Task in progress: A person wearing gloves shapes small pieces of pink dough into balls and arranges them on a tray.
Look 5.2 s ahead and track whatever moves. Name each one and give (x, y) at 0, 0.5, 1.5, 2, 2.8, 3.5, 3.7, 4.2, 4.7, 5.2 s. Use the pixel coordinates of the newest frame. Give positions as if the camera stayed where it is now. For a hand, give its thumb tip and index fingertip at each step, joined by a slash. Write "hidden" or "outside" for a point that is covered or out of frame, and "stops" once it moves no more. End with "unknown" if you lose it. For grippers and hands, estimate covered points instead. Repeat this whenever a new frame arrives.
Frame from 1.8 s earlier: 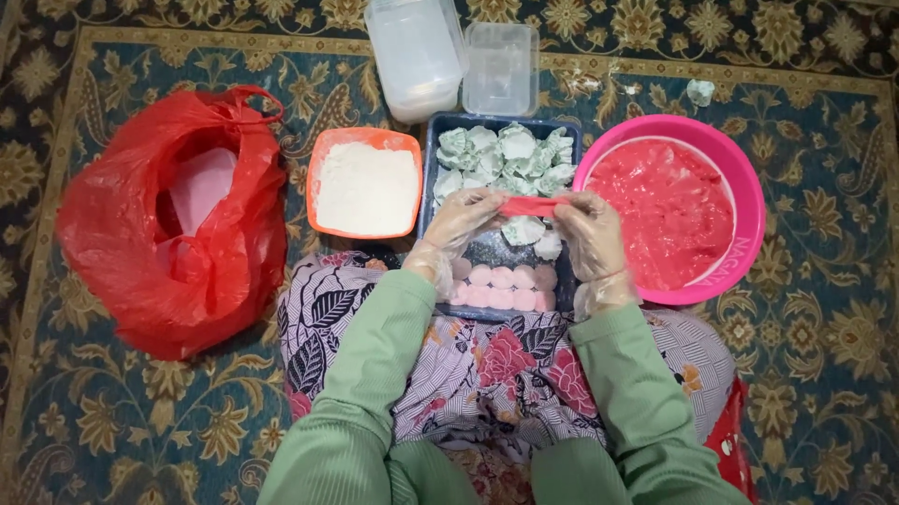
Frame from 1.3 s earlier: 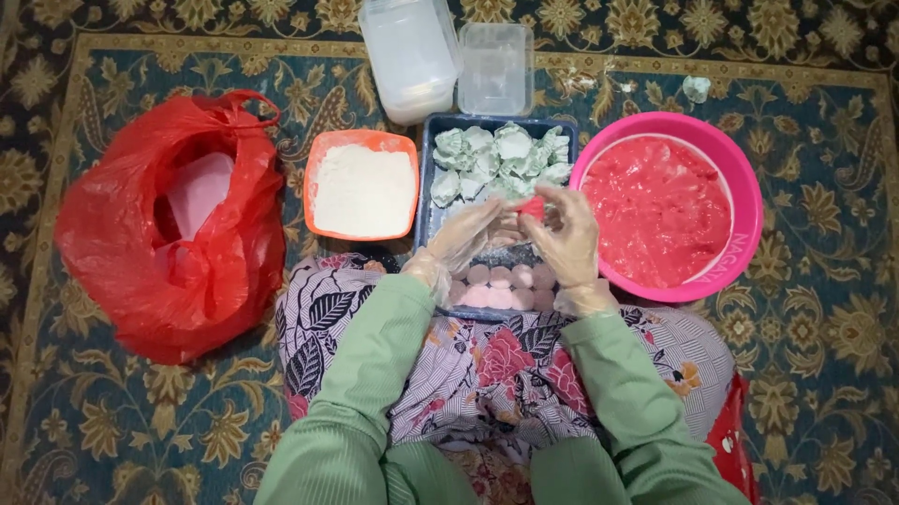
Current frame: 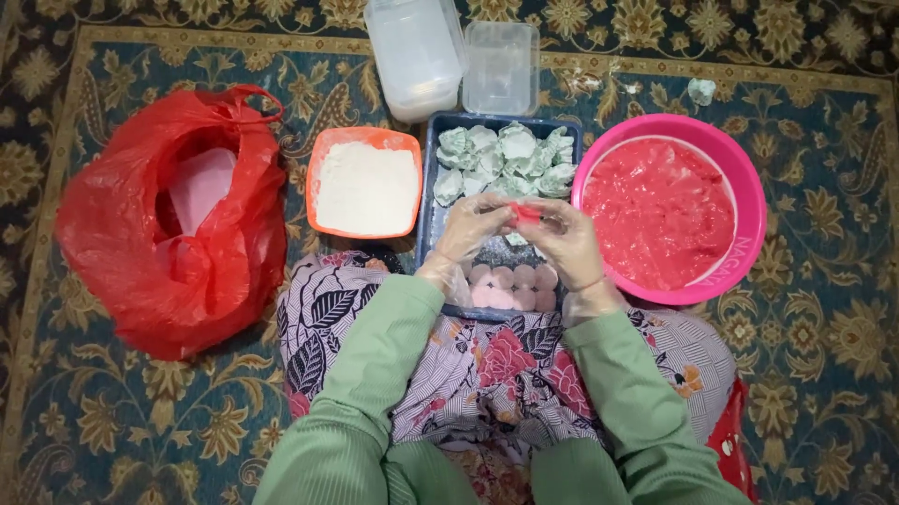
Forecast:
left hand: (506, 211)/(513, 205) (506, 202)/(512, 197) (516, 220)/(517, 218) (516, 222)/(526, 218) (499, 202)/(517, 202) (511, 205)/(519, 205) (497, 193)/(503, 192) (508, 203)/(526, 203) (518, 218)/(519, 214) (506, 205)/(510, 200)
right hand: (524, 226)/(526, 202) (563, 202)/(569, 191) (527, 219)/(540, 194) (530, 225)/(532, 217) (539, 212)/(545, 190) (535, 213)/(536, 202) (550, 209)/(551, 196) (540, 211)/(538, 197) (527, 220)/(531, 209) (561, 210)/(561, 199)

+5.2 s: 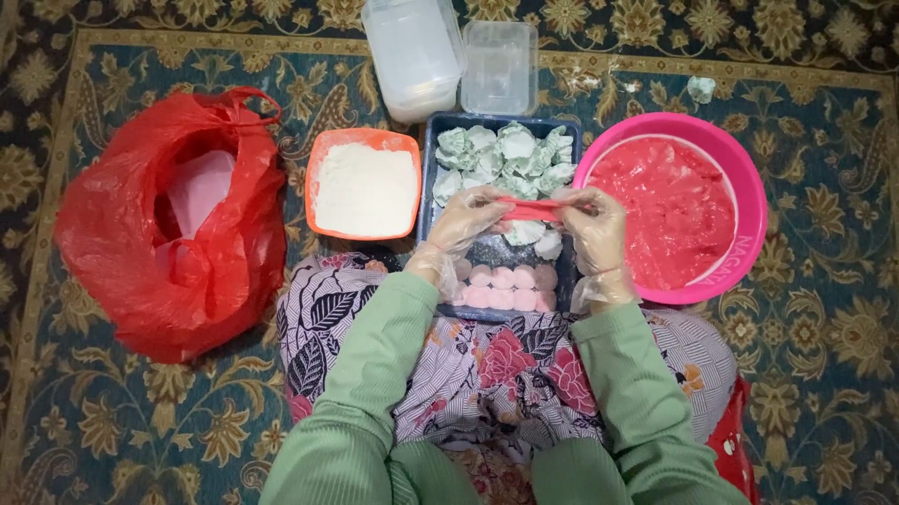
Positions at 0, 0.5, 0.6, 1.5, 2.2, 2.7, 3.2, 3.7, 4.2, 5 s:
small piece of pink dough: (531, 209) (531, 209) (528, 212) (535, 219) (523, 218) (522, 229) (521, 222) (528, 224) stops
left hand: (506, 205)/(510, 200) (504, 204)/(521, 200) (512, 225)/(524, 208) (515, 215)/(529, 218) (508, 208)/(512, 210) (515, 219)/(509, 210) (509, 206)/(514, 208) (501, 200)/(516, 201) (510, 206)/(519, 209) (512, 205)/(526, 207)
right hand: (561, 210)/(562, 199) (538, 232)/(542, 196) (531, 233)/(536, 202) (520, 231)/(536, 200) (525, 221)/(529, 198) (529, 227)/(526, 219) (531, 220)/(532, 211) (536, 216)/(533, 212) (524, 222)/(532, 200) (540, 220)/(539, 209)

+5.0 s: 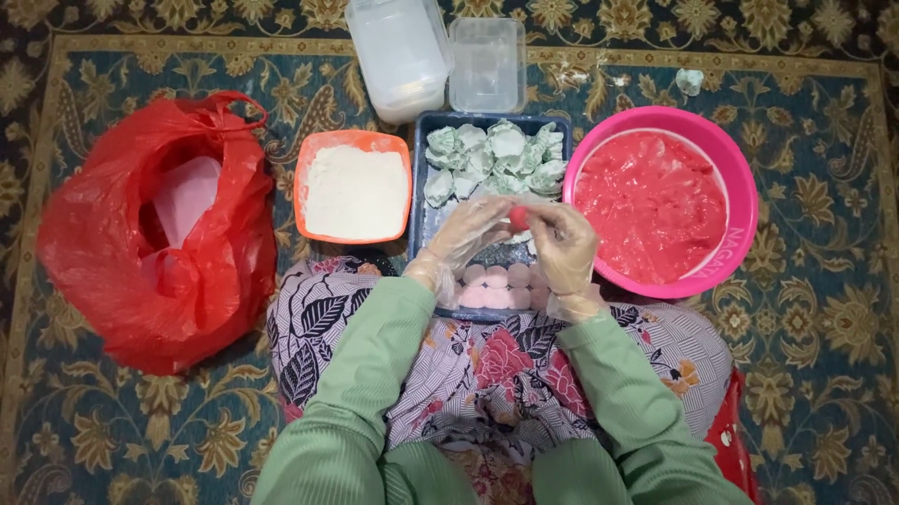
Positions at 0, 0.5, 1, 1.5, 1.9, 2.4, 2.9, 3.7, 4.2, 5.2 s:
small piece of pink dough: (518, 217) (511, 218) (515, 220) (514, 208) (521, 214) (525, 214) (518, 215) (520, 217) (515, 212) (480, 210)
left hand: (502, 204)/(516, 206) (499, 202)/(524, 195) (506, 206)/(515, 206) (524, 227)/(518, 192) (524, 234)/(521, 196) (525, 236)/(507, 176) (518, 222)/(518, 204) (515, 218)/(516, 211) (491, 196)/(502, 174) (477, 190)/(488, 175)
right hand: (530, 219)/(529, 208) (513, 225)/(518, 212) (525, 215)/(525, 207) (536, 217)/(518, 205) (543, 212)/(522, 210) (541, 220)/(523, 210) (530, 218)/(516, 212) (527, 219)/(512, 215) (530, 215)/(518, 212) (555, 204)/(600, 170)

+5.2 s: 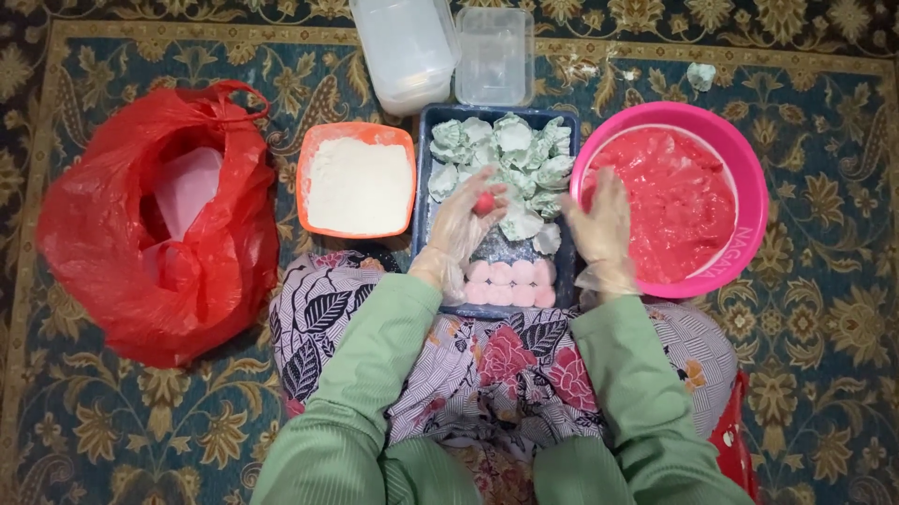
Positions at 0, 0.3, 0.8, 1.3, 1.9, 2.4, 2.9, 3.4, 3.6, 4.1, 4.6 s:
small piece of pink dough: (483, 203) (442, 185) (371, 178) (371, 178) (376, 191) (381, 201) (381, 196) (381, 191) hidden hidden hidden
left hand: (481, 183)/(492, 168) (427, 163)/(437, 151) (334, 135)/(367, 138) (365, 166)/(359, 174) (392, 177)/(387, 179) (370, 164)/(370, 169) (367, 153)/(374, 151) (372, 155)/(382, 160) (377, 157)/(374, 159) (367, 168)/(363, 176) (382, 189)/(379, 182)

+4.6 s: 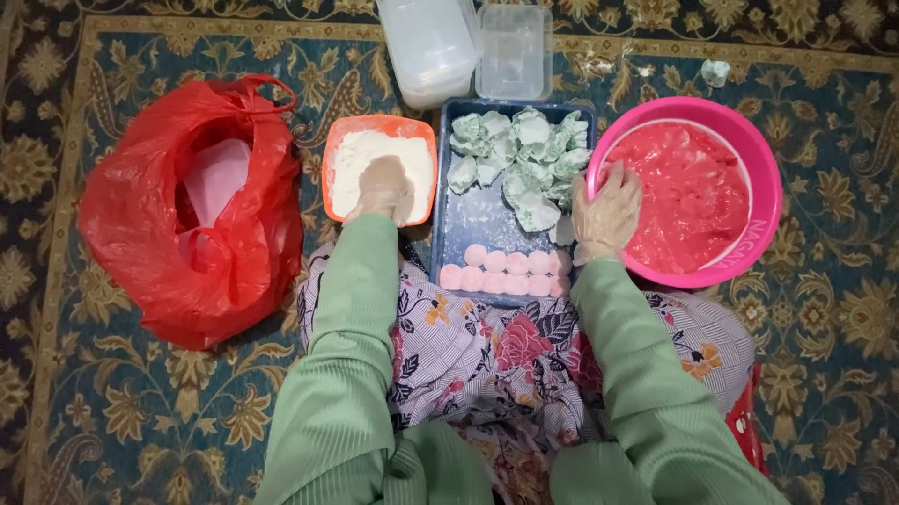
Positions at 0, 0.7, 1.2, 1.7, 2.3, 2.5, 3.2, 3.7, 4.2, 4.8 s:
small piece of pink dough: hidden (390, 171) (388, 170) (387, 171) (386, 172) (390, 171) (410, 166) (427, 161) (512, 219) hidden
left hand: (401, 180)/(398, 174) (403, 136)/(400, 138) (396, 121)/(400, 138) (398, 128)/(398, 130) (401, 138)/(394, 153) (401, 153)/(396, 147) (400, 148)/(405, 132) (423, 133)/(443, 154) (485, 189)/(523, 202) (491, 236)/(499, 195)
right hand: (578, 179)/(618, 161) (580, 180)/(616, 162) (580, 180)/(617, 161) (579, 180)/(618, 160) (579, 181)/(619, 161) (579, 181)/(619, 161) (578, 180)/(622, 159) (577, 179)/(619, 158) (545, 194)/(558, 161) (496, 236)/(497, 196)

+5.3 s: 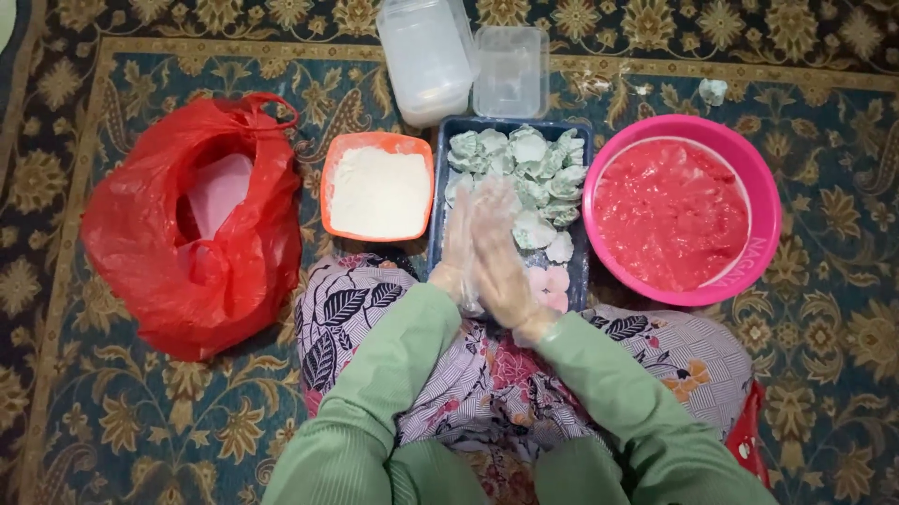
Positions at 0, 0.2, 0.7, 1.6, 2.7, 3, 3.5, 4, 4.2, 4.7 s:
left hand: (459, 197)/(491, 186) (499, 238)/(507, 207) (464, 191)/(500, 179) (515, 228)/(544, 221) (484, 191)/(512, 178) (516, 224)/(544, 215) (471, 188)/(504, 179) (513, 213)/(537, 215) (507, 207)/(517, 224) (456, 233)/(452, 240)
right hand: (480, 265)/(477, 225) (495, 248)/(494, 212) (476, 272)/(476, 229) (504, 240)/(509, 203) (493, 239)/(508, 198) (492, 254)/(503, 210) (476, 256)/(490, 209) (520, 214)/(545, 175) (551, 196)/(601, 155) (571, 198)/(614, 165)

